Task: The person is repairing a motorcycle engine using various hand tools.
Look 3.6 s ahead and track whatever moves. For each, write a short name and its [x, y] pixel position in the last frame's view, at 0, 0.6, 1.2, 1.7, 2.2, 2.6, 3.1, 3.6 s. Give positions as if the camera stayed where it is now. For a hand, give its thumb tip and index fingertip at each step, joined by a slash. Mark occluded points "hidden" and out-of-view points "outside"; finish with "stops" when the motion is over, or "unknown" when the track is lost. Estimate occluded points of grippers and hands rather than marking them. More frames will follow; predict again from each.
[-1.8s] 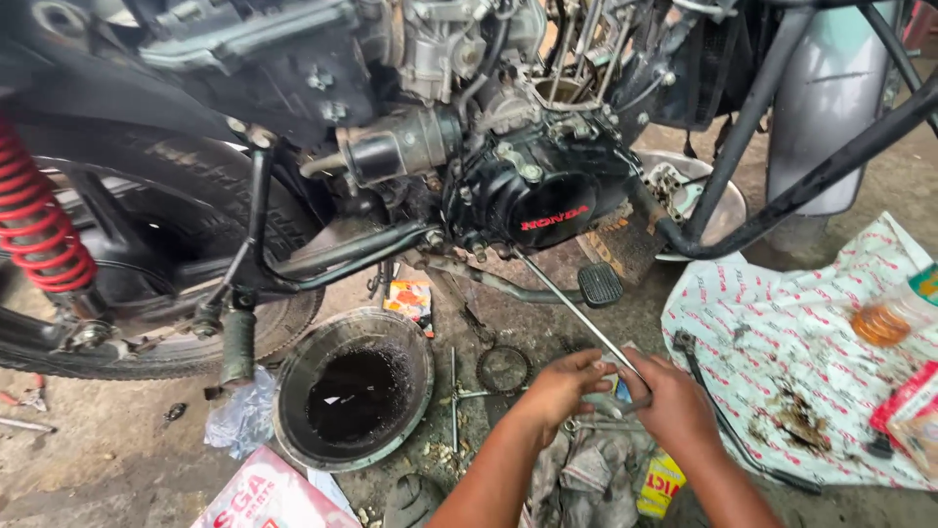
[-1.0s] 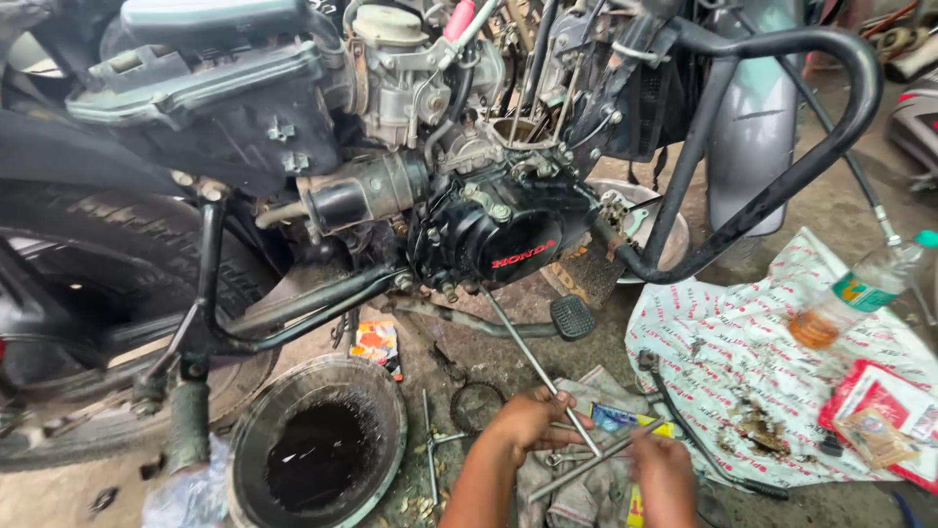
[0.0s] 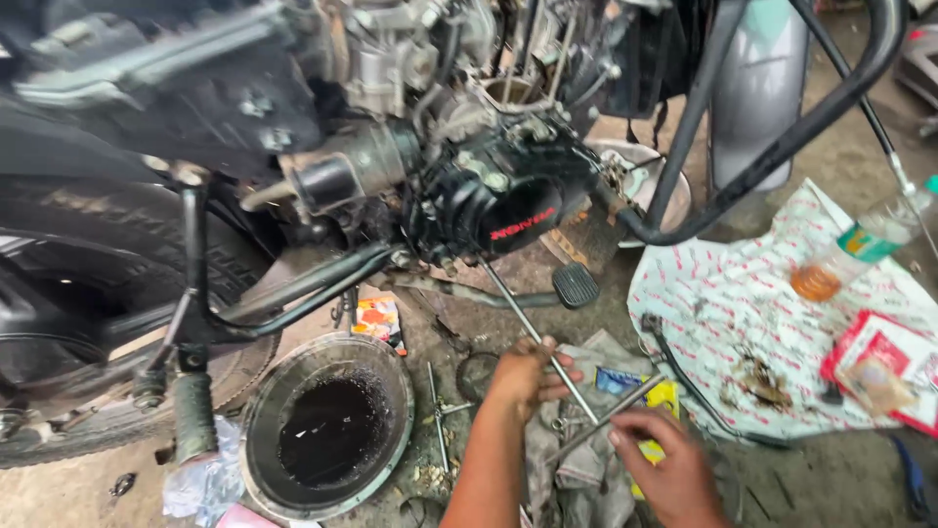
left hand: [550, 340]/[554, 346] [545, 341]/[549, 344] [540, 334]/[538, 338] [533, 328]/[535, 332] [531, 327]/[533, 332] [530, 326]/[533, 331] [534, 335]/[531, 324] [559, 353]/[563, 362]
right hand: [617, 440]/[620, 426] [653, 435]/[607, 458] [591, 453]/[603, 428] [616, 442]/[604, 449] [589, 446]/[584, 435] [632, 441]/[618, 461] [574, 413]/[572, 371] [622, 388]/[604, 397]

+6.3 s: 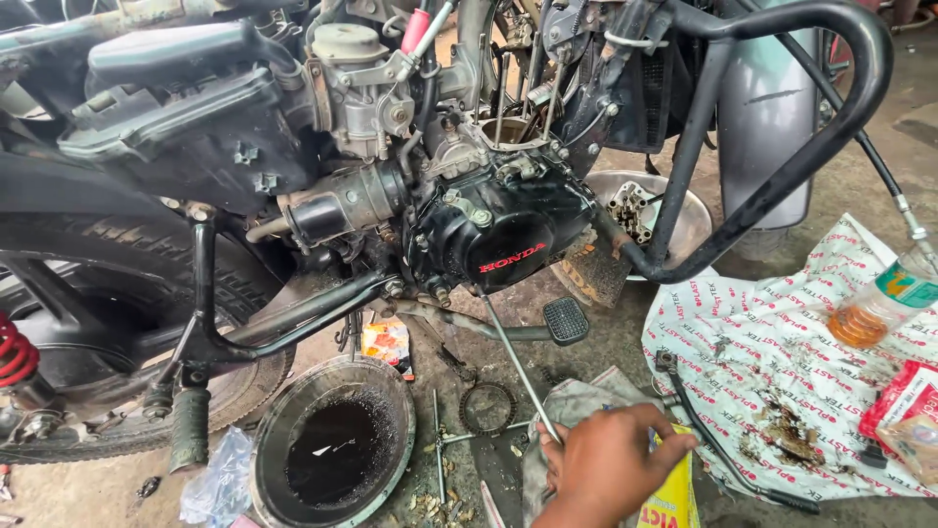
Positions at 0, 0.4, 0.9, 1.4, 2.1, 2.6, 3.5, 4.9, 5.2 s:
long steel T-handle socket wrench: [522, 374] [528, 375] [523, 365] [531, 366] [529, 379] [525, 386] hidden [590, 385] [598, 388]
left hand: [696, 446]/[667, 444] [672, 431]/[649, 434] [665, 432]/[644, 433] [648, 426]/[630, 431] [664, 425]/[638, 453] [655, 436]/[639, 447] unknown

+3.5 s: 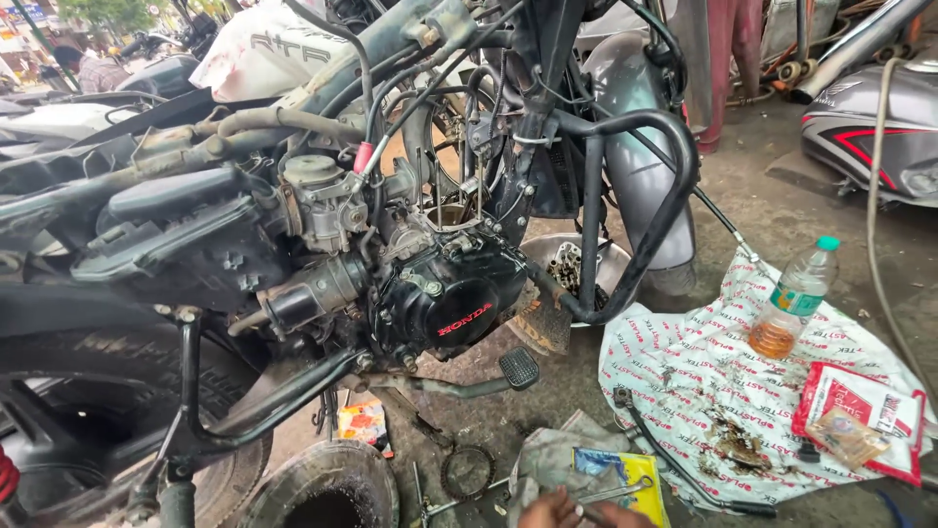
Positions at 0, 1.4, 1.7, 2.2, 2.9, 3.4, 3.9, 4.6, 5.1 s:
long steel T-handle socket wrench: hidden [550, 431] [557, 432] [562, 432] [551, 424] [549, 428] [550, 428] [549, 431] [540, 414]
right hand: [610, 499]/[595, 493] [632, 460]/[629, 467] [622, 495]/outside [632, 486]/[628, 482] [618, 475]/[609, 497] [665, 468]/[648, 496] [621, 486]/[620, 473] [629, 473]/[624, 474] [566, 458]/[568, 426]

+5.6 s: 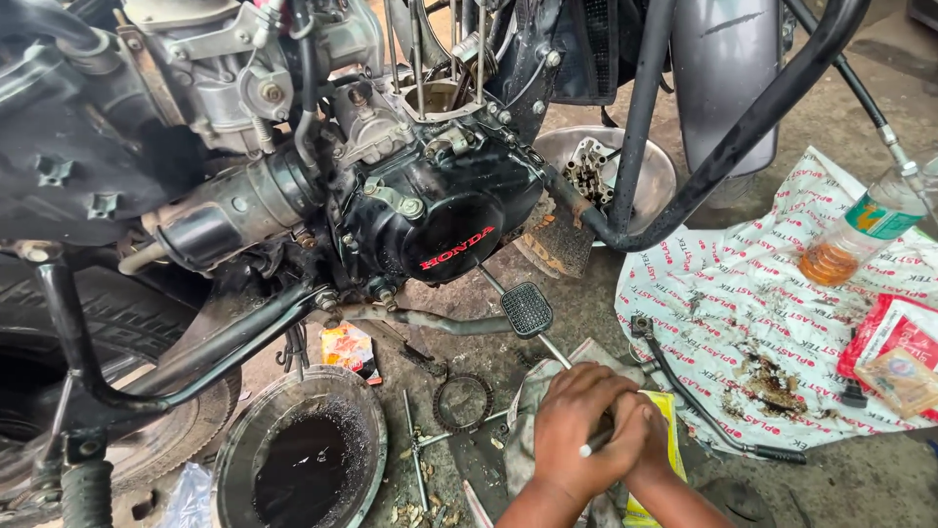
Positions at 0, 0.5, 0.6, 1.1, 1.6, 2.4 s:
long steel T-handle socket wrench: [550, 346] [557, 361] [552, 361] [574, 338] [603, 349] [618, 323]
left hand: [644, 416]/[630, 385] [666, 426]/[639, 424] [669, 431]/[640, 423] [697, 425]/[680, 406] [701, 437]/[685, 403] [733, 409]/[702, 372]
right hand: [585, 418]/[602, 408] [578, 423]/[594, 415] [575, 428]/[595, 413] [593, 422]/[602, 414] [604, 420]/[609, 413] [638, 392]/[637, 368]

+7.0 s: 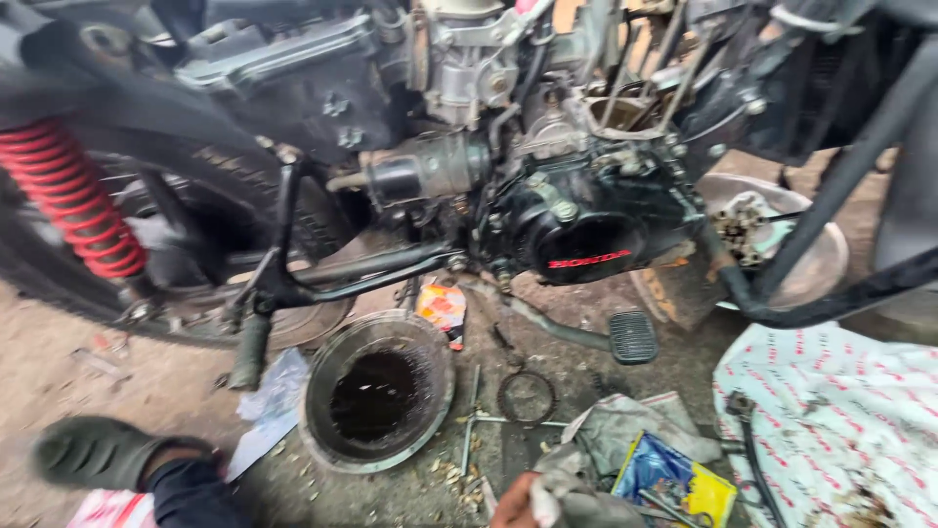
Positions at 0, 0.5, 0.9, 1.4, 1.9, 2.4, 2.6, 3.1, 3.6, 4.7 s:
dirty grey rag: [575, 491] [607, 443] [623, 447] [642, 452] [659, 452] [654, 431] [661, 440] [641, 447] stops
black oil dipstick: hidden hidden [692, 425] [693, 431] [692, 419] [691, 408] [692, 418] [679, 400] [672, 406] [673, 423]

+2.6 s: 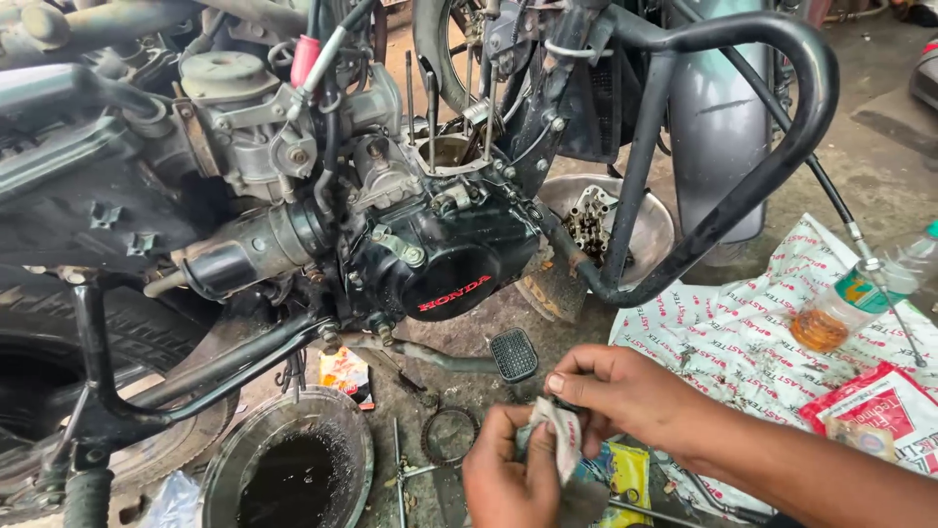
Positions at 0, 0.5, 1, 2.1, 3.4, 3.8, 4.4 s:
dirty grey rag: [557, 444] [541, 459] [542, 469] [534, 474] [538, 472] [542, 469] [519, 474]
black oil dipstick: [573, 418] [556, 406] [553, 413] [552, 436] [561, 439] [554, 429] [572, 435]
left hand: [541, 423]/[538, 415] [536, 437]/[532, 405] [531, 439]/[529, 410] [520, 442]/[517, 422] [525, 450]/[521, 419] [531, 437]/[532, 426] [501, 446]/[513, 431]
right hand: [556, 381]/[552, 399] [564, 389]/[532, 383] [569, 415]/[536, 394] [567, 435]/[529, 423] [564, 415]/[544, 402] [554, 415]/[543, 413] [570, 383]/[534, 385]

